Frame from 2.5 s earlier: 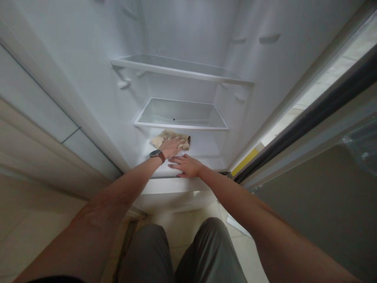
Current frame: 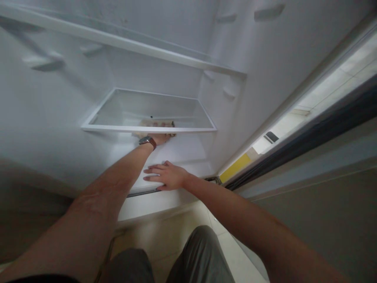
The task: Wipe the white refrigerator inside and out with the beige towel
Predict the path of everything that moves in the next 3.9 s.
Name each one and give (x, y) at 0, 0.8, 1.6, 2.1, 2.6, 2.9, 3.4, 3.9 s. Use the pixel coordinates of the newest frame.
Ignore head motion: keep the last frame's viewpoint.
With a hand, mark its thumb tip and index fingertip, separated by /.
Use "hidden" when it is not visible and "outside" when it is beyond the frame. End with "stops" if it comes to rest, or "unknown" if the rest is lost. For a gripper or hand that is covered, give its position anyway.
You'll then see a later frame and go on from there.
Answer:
beige patterned towel: hidden (155, 126) (162, 138) (164, 143) (164, 143) (165, 143) (166, 140) (167, 135)

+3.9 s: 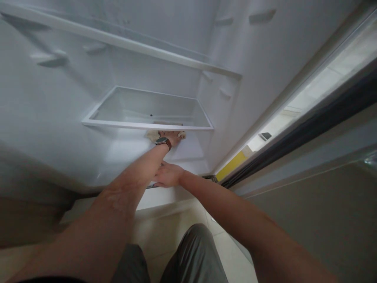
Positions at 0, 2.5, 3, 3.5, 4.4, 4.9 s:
beige patterned towel: (166, 134) (181, 126) (173, 125) (143, 138) (153, 148) (156, 149)
left hand: (182, 136)/(180, 130) (195, 132)/(193, 126) (185, 132)/(184, 127) (161, 142)/(163, 134) (157, 144)/(159, 139) (160, 148)/(162, 141)

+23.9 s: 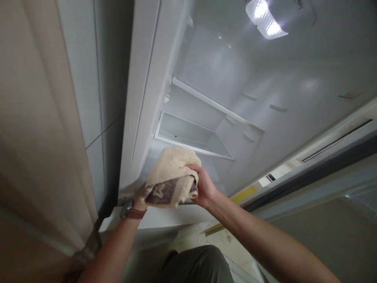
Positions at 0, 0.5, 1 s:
beige patterned towel: hidden (230, 137) (184, 130)

